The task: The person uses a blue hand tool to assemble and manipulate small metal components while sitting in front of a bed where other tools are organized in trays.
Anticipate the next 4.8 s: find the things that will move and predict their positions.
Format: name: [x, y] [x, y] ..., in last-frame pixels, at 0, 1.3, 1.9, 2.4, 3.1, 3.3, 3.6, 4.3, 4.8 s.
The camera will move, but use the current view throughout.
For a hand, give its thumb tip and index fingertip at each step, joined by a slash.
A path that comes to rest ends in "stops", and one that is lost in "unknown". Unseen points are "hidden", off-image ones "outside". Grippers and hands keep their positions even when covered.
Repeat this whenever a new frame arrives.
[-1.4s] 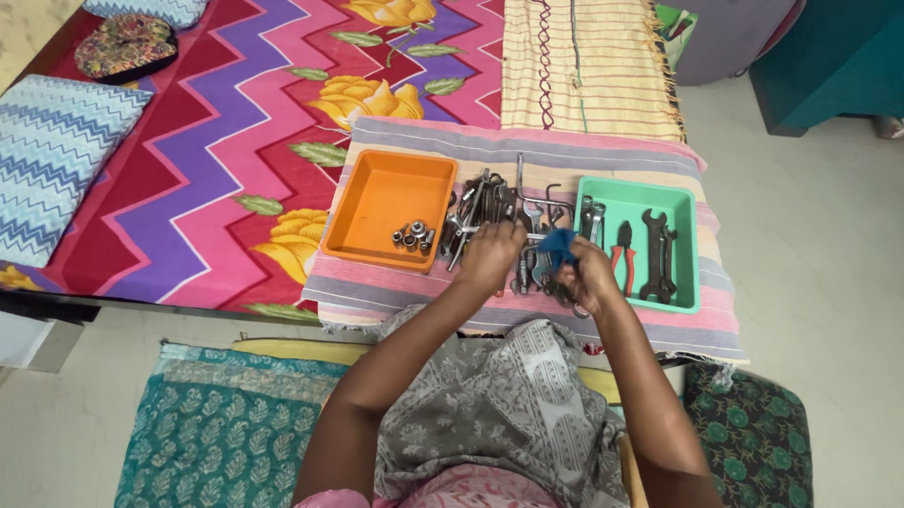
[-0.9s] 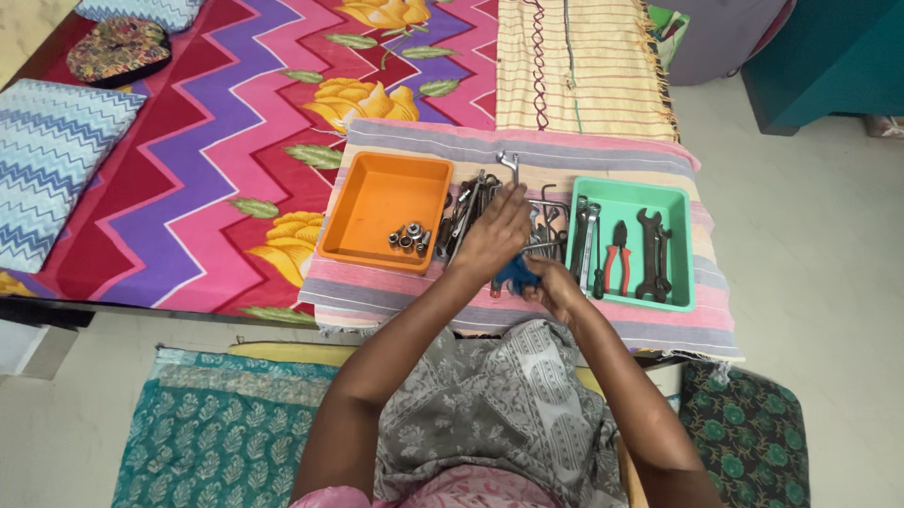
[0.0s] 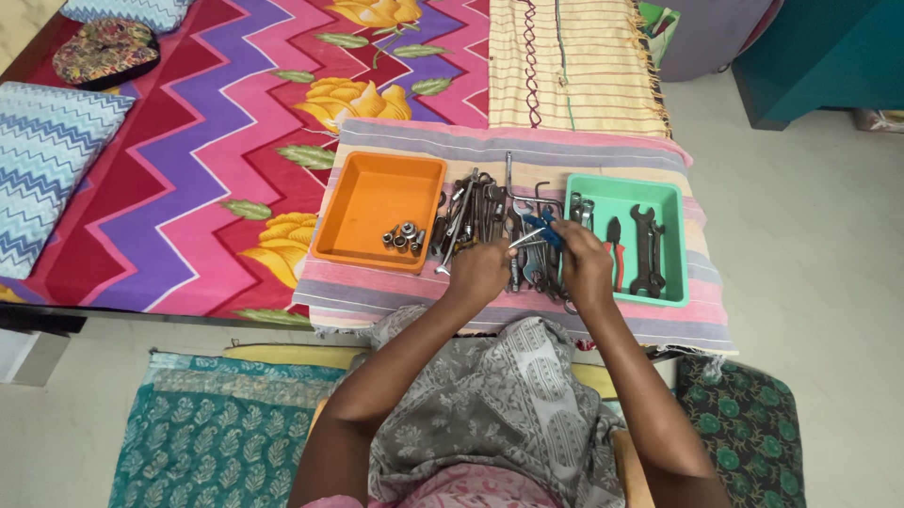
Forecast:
blue cleaning cloth: [545, 229] [564, 278] [581, 269] [567, 261] [590, 243] stops
long silver ring spanner: [514, 244] [548, 246] [571, 262] [575, 247] [575, 259] stops
left hand: [512, 253]/[504, 255] [556, 236]/[563, 242] [535, 264]/[540, 259] [506, 262]/[510, 254] [510, 249]/[507, 251] [518, 249]/[512, 253] [522, 241]/[522, 242] [533, 232]/[518, 229] [521, 200]/[509, 194]
right hand: [566, 243]/[556, 222] [562, 275]/[556, 282] [583, 265]/[588, 271] [568, 265]/[572, 267] [595, 252]/[592, 246] [597, 252]/[595, 246] [599, 250]/[599, 243] [598, 255]/[592, 255] [595, 256]/[597, 244]

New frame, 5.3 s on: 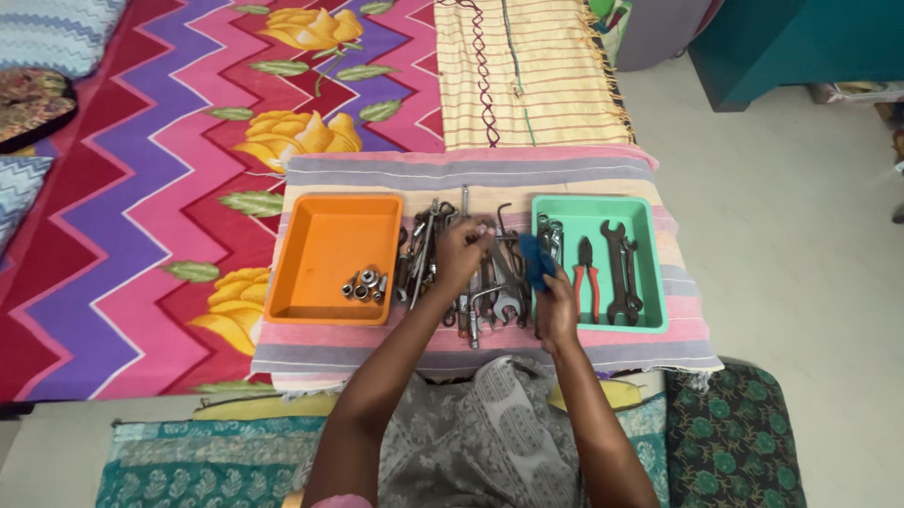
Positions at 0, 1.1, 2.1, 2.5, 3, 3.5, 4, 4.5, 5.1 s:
blue cleaning cloth: [537, 261] [482, 319] [468, 347] [478, 343] [535, 277] [499, 304] [497, 304] [562, 273] [447, 327]
silver open-end wrench: [492, 271] [495, 360] [455, 329] [459, 318] [489, 327] [473, 345] [463, 348] [500, 341] [478, 336]
left hand: [494, 228]/[489, 216] [494, 270]/[495, 270] [444, 237]/[449, 245] [462, 277]/[471, 268] [491, 311]/[493, 305] [471, 343]/[472, 335] [467, 334]/[467, 324] [479, 344]/[471, 355] [426, 307]/[446, 302]
right hand: [549, 276]/[543, 255] [491, 309]/[481, 317] [474, 340]/[468, 337] [483, 343]/[473, 340] [541, 287]/[534, 272] [506, 310]/[501, 300] [520, 314]/[501, 289] [567, 276]/[565, 269] [464, 353]/[447, 333]

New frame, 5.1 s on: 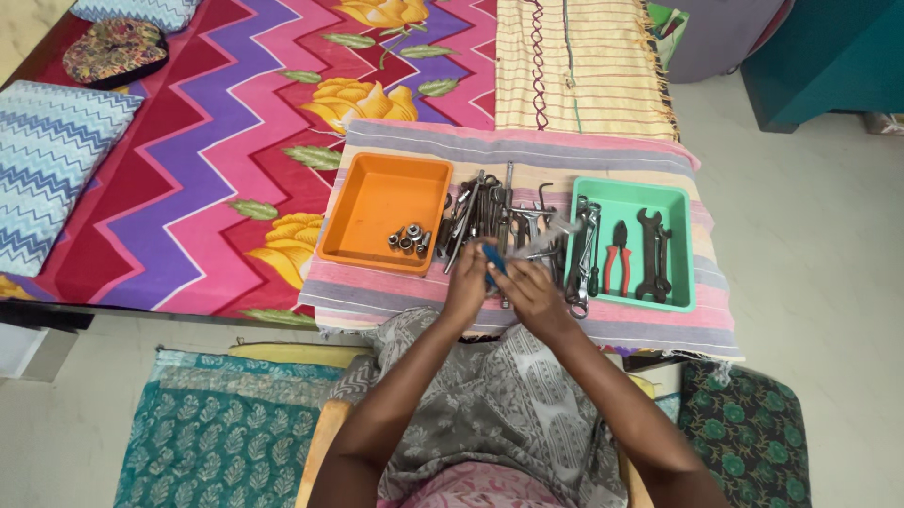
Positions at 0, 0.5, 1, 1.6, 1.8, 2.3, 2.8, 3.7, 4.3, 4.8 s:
blue cleaning cloth: [493, 261] [510, 243] [513, 248] [513, 251] [536, 229] [534, 232] [554, 234] [553, 233] [508, 288] [535, 228]
silver open-end wrench: [528, 250] [534, 248] [536, 252] [533, 250] [532, 258] [529, 260] [541, 262] [539, 258] [501, 246] [518, 256]
left hand: [476, 244]/[492, 244] [496, 246]/[506, 238] [496, 252]/[506, 245] [499, 240]/[507, 231] [499, 255]/[507, 245] [493, 254]/[501, 245] [505, 258]/[513, 250] [501, 257]/[508, 246] [506, 243]/[507, 253] [514, 270]/[510, 256]
right hand: [505, 286]/[493, 266] [533, 260]/[522, 247] [537, 255]/[524, 246] [526, 266]/[517, 258] [552, 242]/[541, 238] [534, 250]/[528, 244] [559, 245]/[550, 241] [562, 246]/[552, 242] [514, 282]/[506, 282] [541, 231]/[562, 197]

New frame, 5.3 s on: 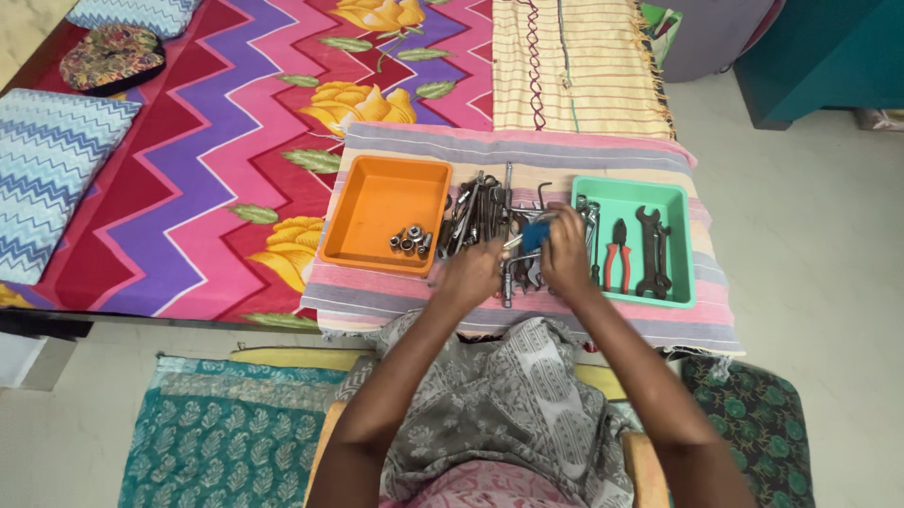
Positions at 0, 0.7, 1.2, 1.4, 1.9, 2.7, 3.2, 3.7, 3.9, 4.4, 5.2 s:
blue cleaning cloth: [534, 236] [562, 220] [556, 218] [535, 248] [530, 254] [570, 257] [546, 241] [542, 236] [529, 242] [494, 257] [573, 237]
silver open-end wrench: [507, 247] [517, 252] [513, 251] [506, 257] [504, 260] [526, 282] [518, 279] [514, 274] [518, 266] [500, 282] [530, 280]
left hand: [492, 263]/[494, 260] [506, 265]/[506, 256] [503, 263]/[502, 255] [494, 268]/[496, 260] [494, 273]/[492, 266] [508, 286]/[505, 309] [521, 290]/[503, 296] [516, 286]/[502, 288] [518, 279]/[506, 285] [505, 203]/[513, 215] [490, 303]/[505, 296]
right hand: [543, 234]/[541, 223] [565, 225]/[553, 220] [554, 226]/[544, 222] [553, 237]/[550, 229] [550, 245]/[548, 234] [574, 258]/[569, 247] [556, 244]/[570, 209] [538, 243]/[562, 214] [534, 248]/[529, 238] [496, 257]/[490, 263] [574, 251]/[570, 242]

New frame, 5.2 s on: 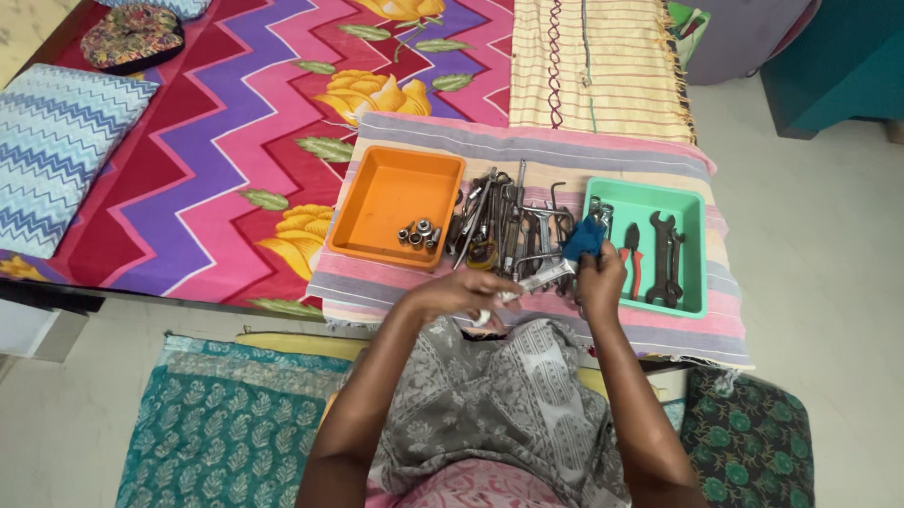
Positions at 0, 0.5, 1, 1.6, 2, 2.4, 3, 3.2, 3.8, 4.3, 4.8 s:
blue cleaning cloth: [583, 238] [541, 244] [536, 241] [547, 240] [542, 247] [562, 258] [591, 254] [601, 251] [619, 277] [665, 268] [660, 262]
silver open-end wrench: [537, 281] [515, 264] [516, 262] [518, 263] [516, 266] [523, 270] [557, 263] [572, 269] [611, 264] [666, 266] [667, 258]
left hand: [496, 302]/[511, 296] [511, 285]/[509, 278] [501, 280]/[502, 273] [503, 280]/[507, 272] [500, 284]/[504, 274] [510, 284]/[515, 274] [540, 277]/[544, 270] [559, 281]/[564, 274] [611, 259]/[610, 258] [552, 272]/[554, 269] [507, 271]/[509, 264]
right hand: [584, 253]/[580, 244] [538, 258]/[542, 245] [547, 246]/[537, 249] [546, 251]/[543, 240] [549, 250]/[550, 247] [560, 260]/[571, 251] [590, 256]/[598, 247] [615, 250]/[603, 248] [609, 280]/[607, 282] [658, 269]/[667, 275] [657, 271]/[663, 263]

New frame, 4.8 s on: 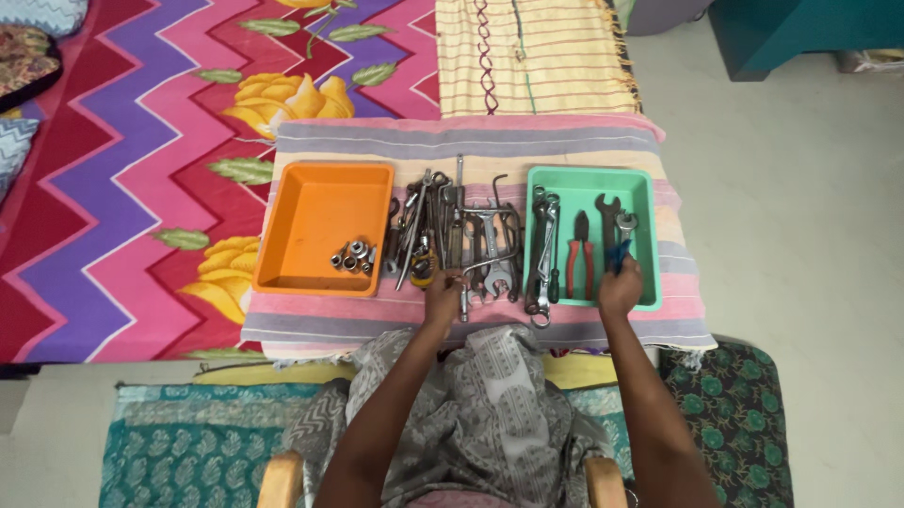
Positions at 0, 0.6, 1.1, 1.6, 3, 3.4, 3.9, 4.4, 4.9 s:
blue cleaning cloth: [617, 255] [533, 266] [544, 280] [472, 306] [475, 333] [469, 332] [465, 322] [467, 329] [454, 330]
small chrome socket: hidden hidden [464, 265] [457, 304] [455, 329] [453, 330] [433, 304] stops
left hand: [459, 282]/[460, 273] [458, 289]/[463, 263] [469, 278]/[468, 257] [462, 311]/[465, 296] [446, 326]/[458, 328] [445, 330]/[461, 326] [440, 320]/[436, 289] [433, 315]/[428, 295] [427, 304]/[429, 274]
right hand: [614, 265]/[621, 256] [529, 268]/[528, 268] [538, 285]/[542, 273] [474, 325]/[482, 291] [478, 298]/[468, 310] [475, 300]/[463, 324] [474, 301]/[457, 308] [450, 326]/[452, 316] [446, 335]/[456, 321]

